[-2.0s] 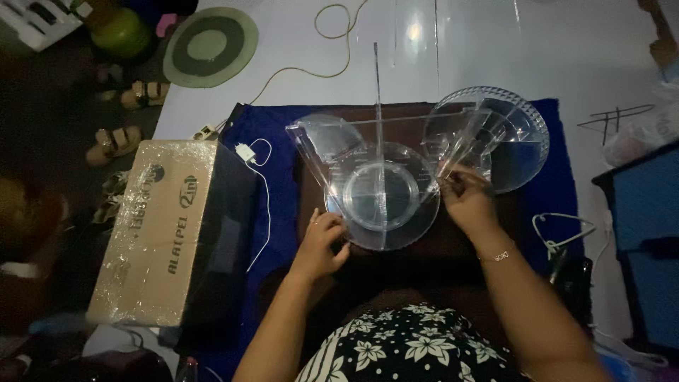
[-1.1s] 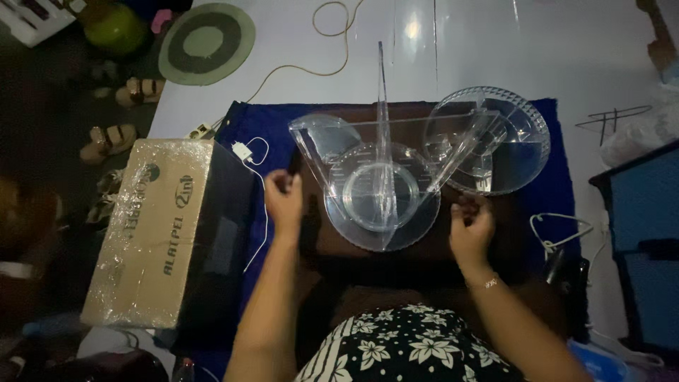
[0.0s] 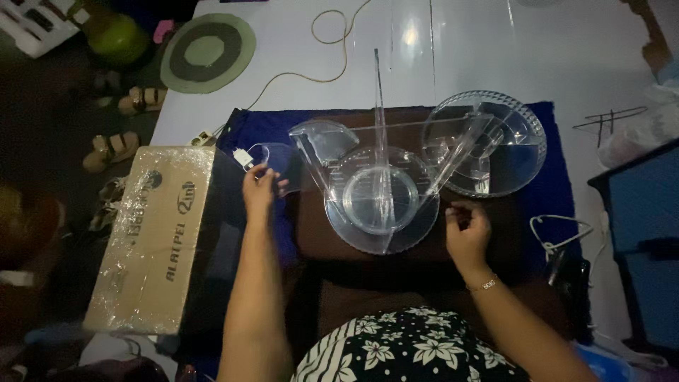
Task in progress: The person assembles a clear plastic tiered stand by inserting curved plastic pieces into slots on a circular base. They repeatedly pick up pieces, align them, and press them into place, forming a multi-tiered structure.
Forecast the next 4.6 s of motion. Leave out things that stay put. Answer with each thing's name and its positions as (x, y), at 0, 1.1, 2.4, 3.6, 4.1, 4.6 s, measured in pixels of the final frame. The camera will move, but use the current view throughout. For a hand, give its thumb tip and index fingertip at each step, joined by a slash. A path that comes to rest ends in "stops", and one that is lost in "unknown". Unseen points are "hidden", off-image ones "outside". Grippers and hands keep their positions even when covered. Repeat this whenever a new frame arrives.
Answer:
clear quarter-circle plastic shelf: (276, 168) (318, 272) (346, 217) (353, 215) stops
left hand: (271, 171)/(266, 166) (331, 241)/(332, 236) (341, 222)/(351, 213) (342, 221)/(354, 212) stops
right hand: (448, 211)/(454, 206) (356, 263)/(347, 269) (384, 246)/(399, 209) (390, 242)/(395, 218) stops

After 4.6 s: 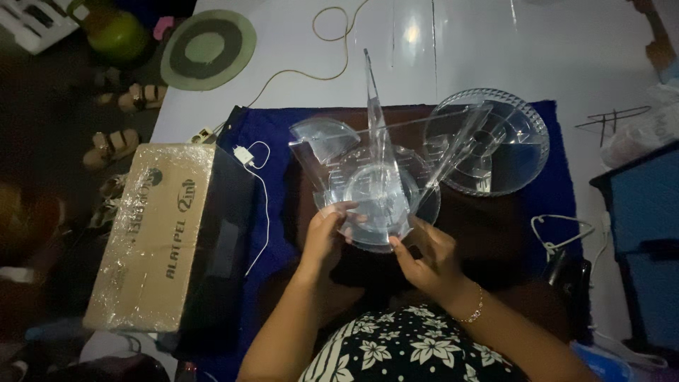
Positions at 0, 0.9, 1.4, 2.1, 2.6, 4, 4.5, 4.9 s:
clear quarter-circle plastic shelf: (355, 211) (360, 211) (360, 212) (362, 212) (380, 218) (400, 217) (410, 209) (420, 207)
left hand: (341, 214)/(355, 204) (351, 210)/(362, 202) (354, 211)/(362, 201) (337, 208)/(352, 218) (352, 257)/(320, 197) (364, 246)/(350, 218) (372, 252)/(367, 231) (294, 182)/(281, 170)
right hand: (393, 240)/(396, 216) (402, 239)/(403, 232) (403, 237)/(399, 227) (402, 238)/(401, 230) (402, 250)/(416, 214) (423, 240)/(429, 208) (443, 220)/(453, 185) (449, 217)/(453, 189)

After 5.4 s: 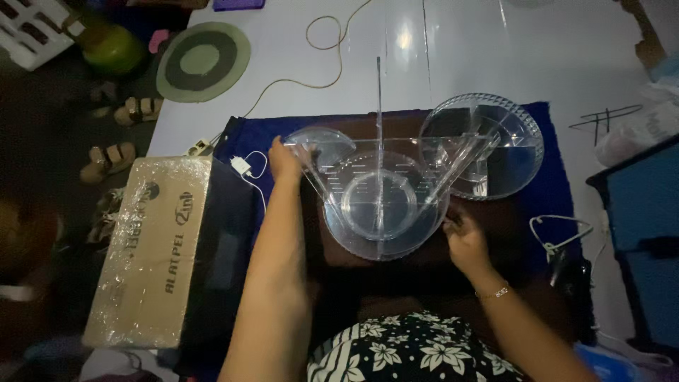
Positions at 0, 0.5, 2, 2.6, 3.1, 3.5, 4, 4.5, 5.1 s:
clear quarter-circle plastic shelf: (320, 146) (313, 148) (293, 246) (342, 248) (339, 228) (340, 226) (341, 223) stops
left hand: (313, 147)/(276, 138) (305, 160)/(282, 151) (287, 269)/(285, 253) (320, 249)/(338, 241) (318, 230)/(332, 221) (316, 226)/(332, 221) (321, 223)/(334, 216) (321, 220)/(335, 211) (320, 216)/(339, 202)
right hand: (446, 227)/(446, 205) (440, 231)/(445, 206) (462, 226)/(478, 206) (384, 262)/(401, 218) (373, 262)/(385, 226) (376, 262)/(383, 232) (378, 261)/(382, 231) (375, 261)/(384, 234) (372, 262)/(381, 235)

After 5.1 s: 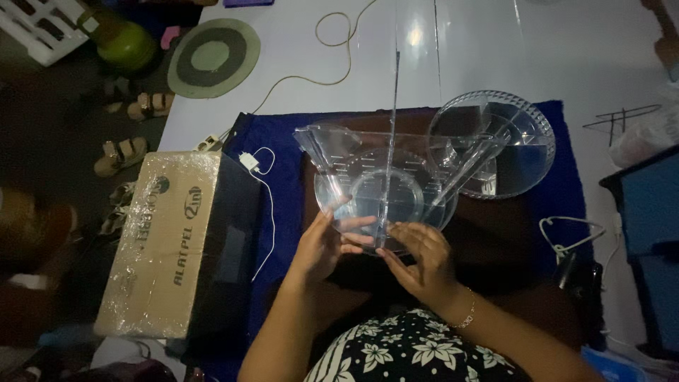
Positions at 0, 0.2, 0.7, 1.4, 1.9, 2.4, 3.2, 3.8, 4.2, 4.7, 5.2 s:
clear quarter-circle plastic shelf: (422, 212) (422, 212) (422, 212) (430, 196) (423, 164) (423, 164) (423, 164) (423, 164) (423, 164) (423, 164) hidden
clear quarter-circle plastic shelf: (350, 211) (351, 210) (356, 212) (370, 222) (387, 225) (400, 222) (412, 218) (414, 217) (422, 215) (434, 160) (434, 160)
left hand: (328, 207)/(348, 194) (333, 209)/(350, 198) (335, 213)/(353, 201) (352, 249)/(311, 193) (357, 250)/(341, 212) (362, 252)/(351, 216) (373, 244)/(366, 212) (378, 247)/(374, 215) (383, 254)/(378, 211) (318, 226)/(320, 219) (307, 217)/(307, 211)
right hand: (380, 253)/(390, 226) (382, 254)/(388, 227) (379, 259)/(390, 230) (407, 250)/(417, 226) (435, 239)/(448, 222) (434, 242)/(446, 212) (425, 253)/(422, 235) (423, 241)/(422, 221) (429, 238)/(427, 217) (463, 223)/(472, 201) (453, 216)/(460, 196)

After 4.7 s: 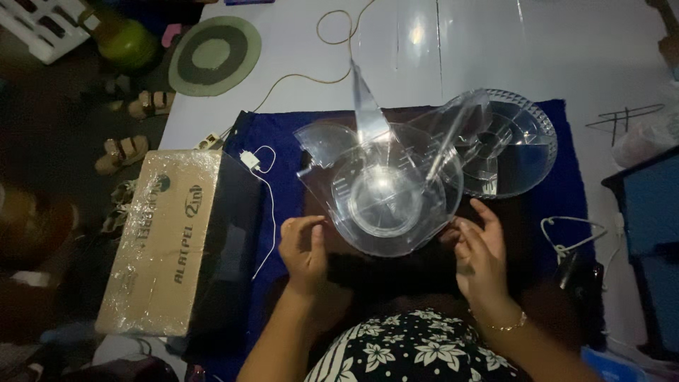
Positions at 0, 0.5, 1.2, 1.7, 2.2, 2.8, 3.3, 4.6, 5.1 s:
clear quarter-circle plastic shelf: (329, 142) (329, 142) (327, 140) (318, 149) (301, 164) (280, 216) (295, 248) (352, 225) (357, 213)
left hand: (320, 225)/(321, 218) (308, 216)/(309, 210) (323, 145)/(287, 146) (314, 166)/(288, 153) (291, 169)/(278, 163) (273, 231)/(275, 226) (276, 257)/(288, 240) (347, 233)/(358, 231) (344, 218)/(361, 223)
right hand: (465, 222)/(473, 199) (454, 215)/(462, 195) (459, 213)/(456, 209) (458, 212)/(456, 209) (459, 215)/(459, 210) (456, 216)/(456, 212) (473, 222)/(476, 211) (449, 212)/(472, 175) (447, 215)/(469, 175)

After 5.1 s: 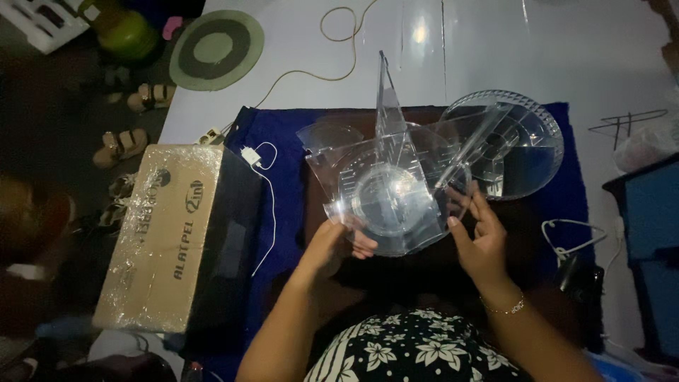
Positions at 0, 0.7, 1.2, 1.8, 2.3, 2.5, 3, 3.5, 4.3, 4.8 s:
clear quarter-circle plastic shelf: (359, 214) (361, 214) (361, 215) (362, 214) (365, 214) (367, 217) (368, 217) (396, 221) (413, 219) (420, 219)
left hand: (345, 218)/(362, 224) (344, 223)/(359, 217) (345, 218)/(358, 219) (349, 217)/(361, 206) (356, 215)/(365, 197) (342, 212)/(365, 215) (337, 229)/(311, 186) (361, 250)/(347, 204) (373, 252)/(363, 217) (382, 249)/(368, 215)
right hand: (450, 218)/(473, 179) (447, 221)/(470, 181) (446, 221)/(471, 181) (448, 220)/(471, 181) (450, 220)/(471, 182) (452, 220)/(472, 183) (464, 224)/(466, 198) (449, 243)/(449, 219) (433, 240)/(445, 215) (424, 253)/(417, 232)

